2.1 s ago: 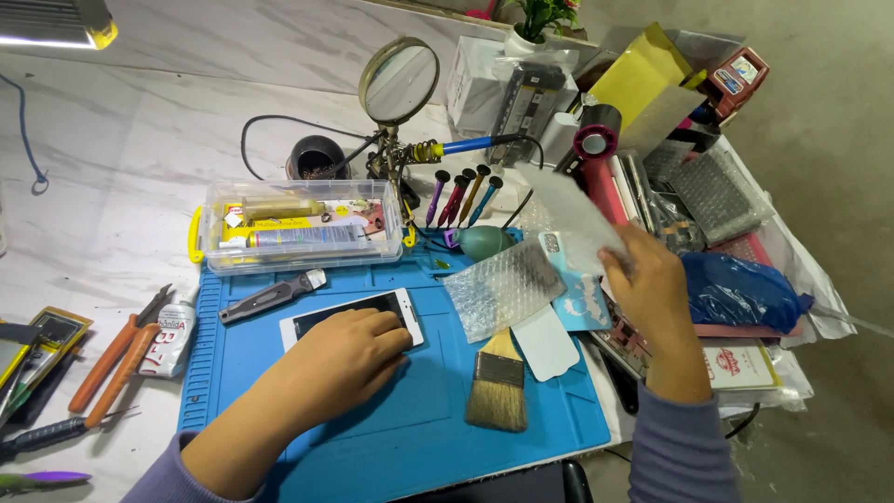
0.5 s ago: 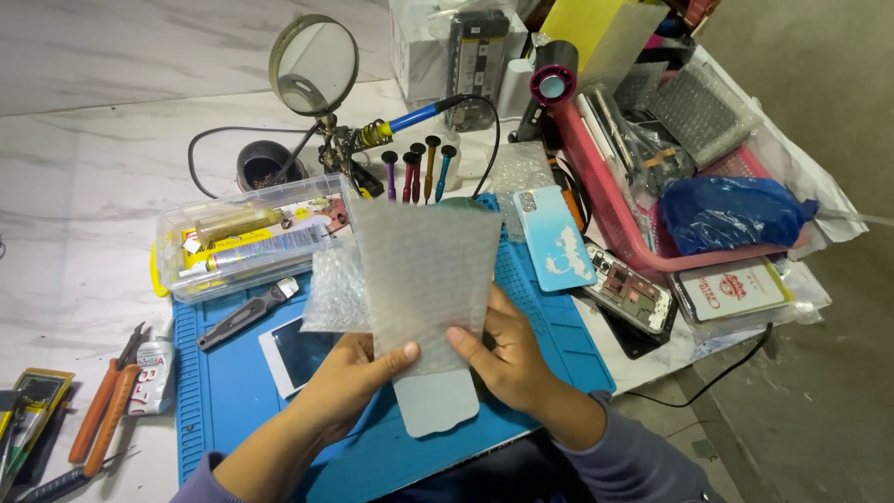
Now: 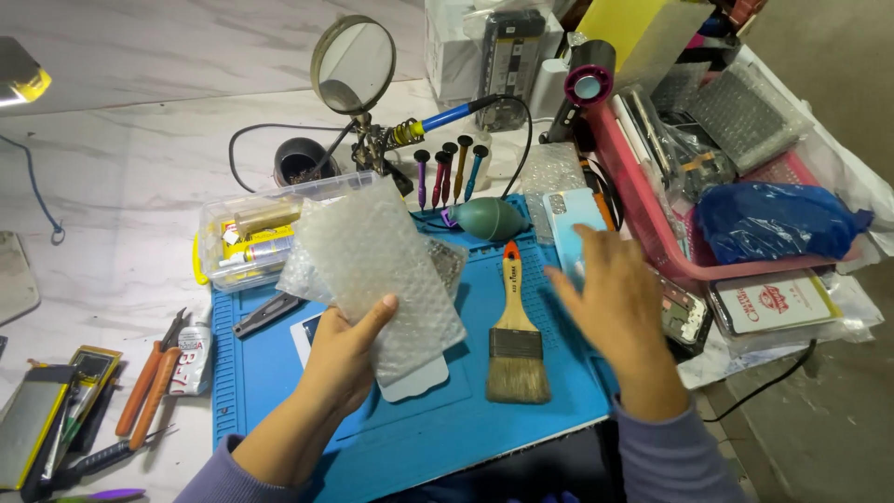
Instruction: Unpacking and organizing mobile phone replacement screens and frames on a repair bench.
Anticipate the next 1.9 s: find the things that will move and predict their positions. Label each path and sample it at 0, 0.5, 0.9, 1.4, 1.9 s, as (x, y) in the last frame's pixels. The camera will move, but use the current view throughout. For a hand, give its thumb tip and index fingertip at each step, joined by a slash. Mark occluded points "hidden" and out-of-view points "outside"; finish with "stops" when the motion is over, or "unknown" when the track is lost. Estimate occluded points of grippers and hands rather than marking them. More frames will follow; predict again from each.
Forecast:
frosted bubble wrap sleeve: (383, 277) (382, 274) (399, 321) (470, 269) (561, 227)
clear bubble wrap piece: (307, 265) (302, 265) (346, 272) (441, 214) hidden
white backing sheet: (415, 377) (410, 372) (426, 401) (459, 361) (557, 266)
light blue phone back cover: (576, 231) (590, 211) (438, 291) (522, 256) hidden
left hand: (392, 298)/(394, 279) (401, 297)/(385, 293) (402, 331)/(381, 273) (388, 320)/(348, 252) (383, 319)/(353, 255)
right hand: (549, 270)/(579, 227) (612, 255)/(627, 236) (456, 320)/(484, 250) (518, 300)/(536, 242) (716, 188)/(614, 186)

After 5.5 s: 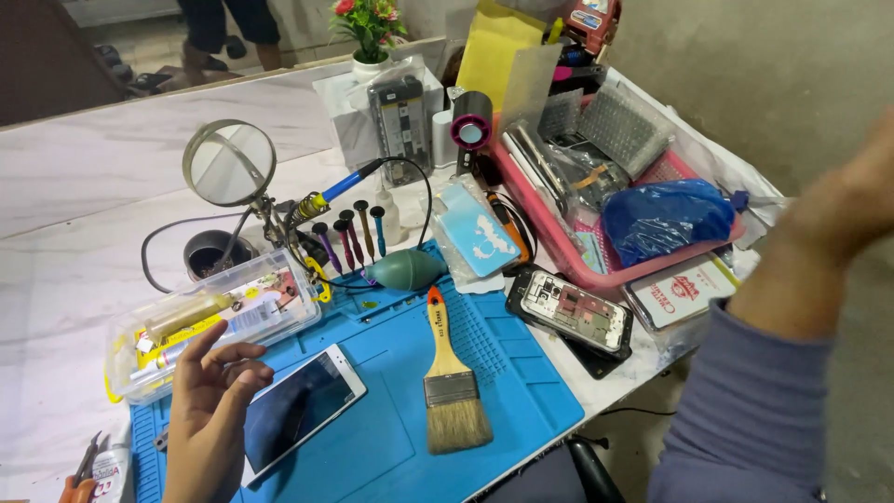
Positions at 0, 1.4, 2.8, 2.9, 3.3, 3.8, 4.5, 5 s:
plain bubble wrap pouch: (623, 127) (593, 48) (305, 290) (294, 302) (229, 426) (241, 418) (266, 409) (171, 397)
dark grey phone back cover: hidden hidden (327, 285) (320, 295) (259, 421) (269, 415) (287, 413) (433, 259)
left hand: (252, 371)/(224, 323) (275, 377)/(269, 333) (284, 379)/(231, 330) (272, 381)/(189, 328) (184, 389)/(191, 331) (192, 364)/(225, 351) (210, 373)/(223, 354) (93, 388)/(80, 371)
right hand: outside/(880, 108) (642, 87)/(659, 70) (404, 300)/(406, 290) (390, 314)/(395, 300) (317, 479)/(309, 479) (343, 438)/(335, 439) (313, 435)/(312, 405) (461, 238)/(463, 251)

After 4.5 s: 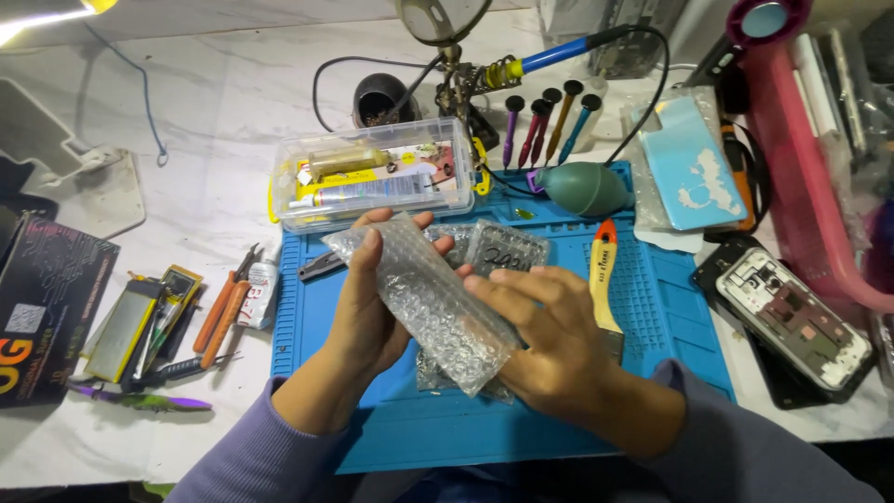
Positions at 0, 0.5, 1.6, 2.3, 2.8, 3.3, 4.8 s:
light blue phone back cover: (690, 163) (690, 163) (690, 163) (630, 231) (629, 400) stops
plain bubble wrap pouch: (430, 300) (327, 242) (371, 269) (373, 273) (585, 210) (773, 105) (687, 159)
dark grey phone back cover: (436, 305) (675, 188) (664, 157) (622, 282) (568, 323) stops
bubble wrap pouch with handwriting: (500, 272) (500, 272) (500, 272) (500, 272) (500, 272) (475, 337) (377, 259)
black phone screen frame: (500, 272) (500, 272) (500, 272) (500, 272) (500, 272) (475, 337) (377, 259)
left hand: (378, 236)/(389, 218) (269, 209)/(258, 186) (331, 230)/(314, 166) (310, 234)/(311, 168) (504, 355)/(497, 256) (479, 348)/(483, 243) (362, 279)/(404, 206)
right hand: (459, 341)/(469, 310) (743, 172)/(752, 194) (659, 198)/(726, 136) (635, 343)/(675, 296) (646, 273)/(665, 255) (788, 179)/(845, 126) (438, 351)/(441, 357)

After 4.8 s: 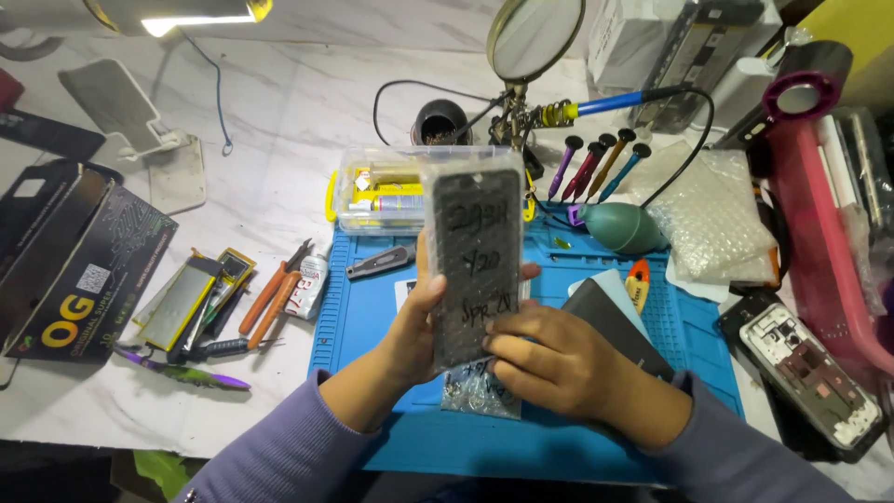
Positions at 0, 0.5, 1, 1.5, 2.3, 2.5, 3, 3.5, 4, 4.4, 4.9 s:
bubble wrap pouch with handwriting: (476, 263) (543, 323) (576, 323) (569, 339) (585, 270) (547, 272) (515, 261) (522, 279) (518, 284) (567, 357) (587, 342)
black phone screen frame: (476, 263) (543, 323) (589, 317) (569, 339) (579, 273) (542, 274) (523, 265) (530, 294) (520, 296) (570, 376) (587, 332)
left hand: (443, 281)/(478, 221) (513, 340)/(558, 292) (516, 360)/(561, 301) (532, 358)/(568, 326) (475, 272)/(457, 296) (437, 255)/(430, 274) (520, 306)/(491, 266) (510, 321)/(497, 337) (473, 320)/(477, 341) (527, 355)/(524, 384) (529, 330)/(540, 326)
right hand: (496, 358)/(500, 364) (615, 293)/(613, 262) (665, 363)/(620, 356) (612, 317)/(612, 307) (668, 237)/(663, 252) (609, 285)/(619, 263) (566, 296)/(580, 285) (536, 336)/(569, 319) (555, 362)/(563, 359) (618, 430)/(644, 435) (626, 355)/(640, 347)

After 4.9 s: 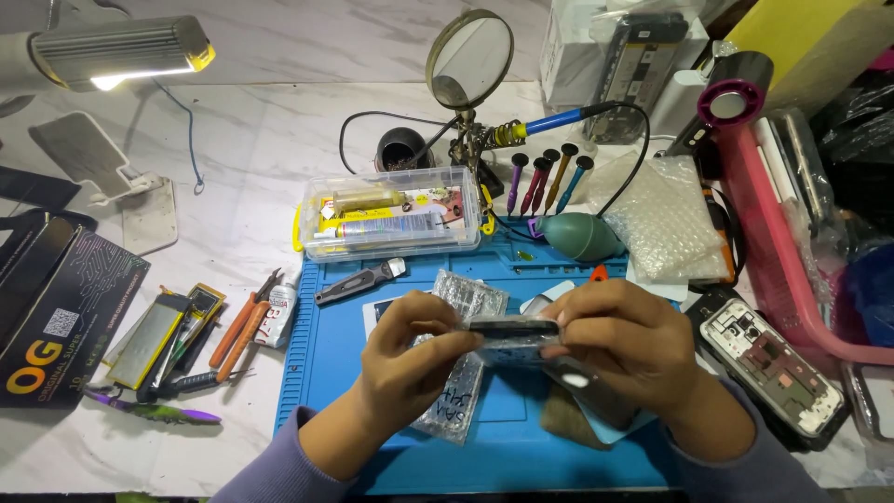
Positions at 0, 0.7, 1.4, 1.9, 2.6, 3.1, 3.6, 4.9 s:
bubble wrap pouch with handwriting: (514, 344) (525, 348) (519, 370) (536, 370) (522, 363) (509, 365) (507, 379) (486, 414)
black phone screen frame: (514, 334) (528, 337) (519, 370) (526, 389) (507, 373) (502, 370) (507, 404) (497, 402)
left hand: (466, 337)/(473, 333) (478, 349)/(469, 329) (499, 383)/(479, 379) (528, 424)/(504, 395) (489, 423)/(484, 384) (508, 442)/(506, 410) (499, 457)/(501, 460) (469, 477)/(431, 433)
right hand: (551, 353)/(564, 345) (556, 346)/(589, 351) (521, 375)/(539, 371) (554, 410)/(526, 404) (485, 449)/(528, 418) (514, 439)/(519, 466) (499, 407)/(506, 441) (543, 448)/(546, 437)

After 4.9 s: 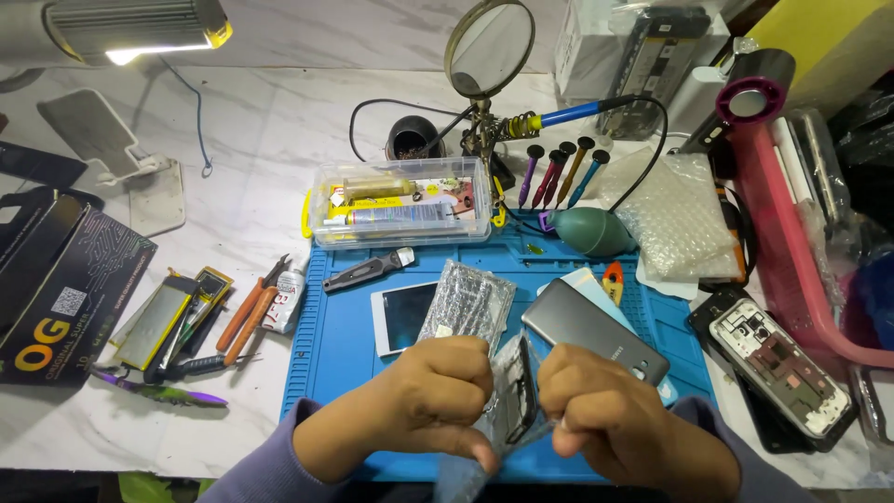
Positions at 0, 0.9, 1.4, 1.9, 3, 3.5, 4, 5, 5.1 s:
bubble wrap pouch with handwriting: (506, 402) (496, 383) (469, 320) (434, 281) (509, 312) (536, 306) (549, 296) (580, 296) (569, 286)
black phone screen frame: (517, 391) (497, 359) (429, 281) (412, 264) (466, 313) (484, 286) (489, 280) (467, 260) (460, 251)
left hand: (489, 465)/(448, 420) (499, 372)/(489, 371) (374, 262)/(394, 243) (351, 246)/(365, 230) (476, 328)/(459, 325) (464, 309)/(471, 301) (497, 334)/(494, 293) (440, 292)/(439, 249) (437, 286)/(438, 236)
right hand: (564, 438)/(566, 428) (517, 375)/(506, 389) (523, 336)/(530, 268) (563, 280)/(548, 295) (476, 357)/(511, 331) (505, 368)/(510, 389) (534, 347)/(537, 374) (542, 363)/(577, 400) (540, 342)/(576, 381)

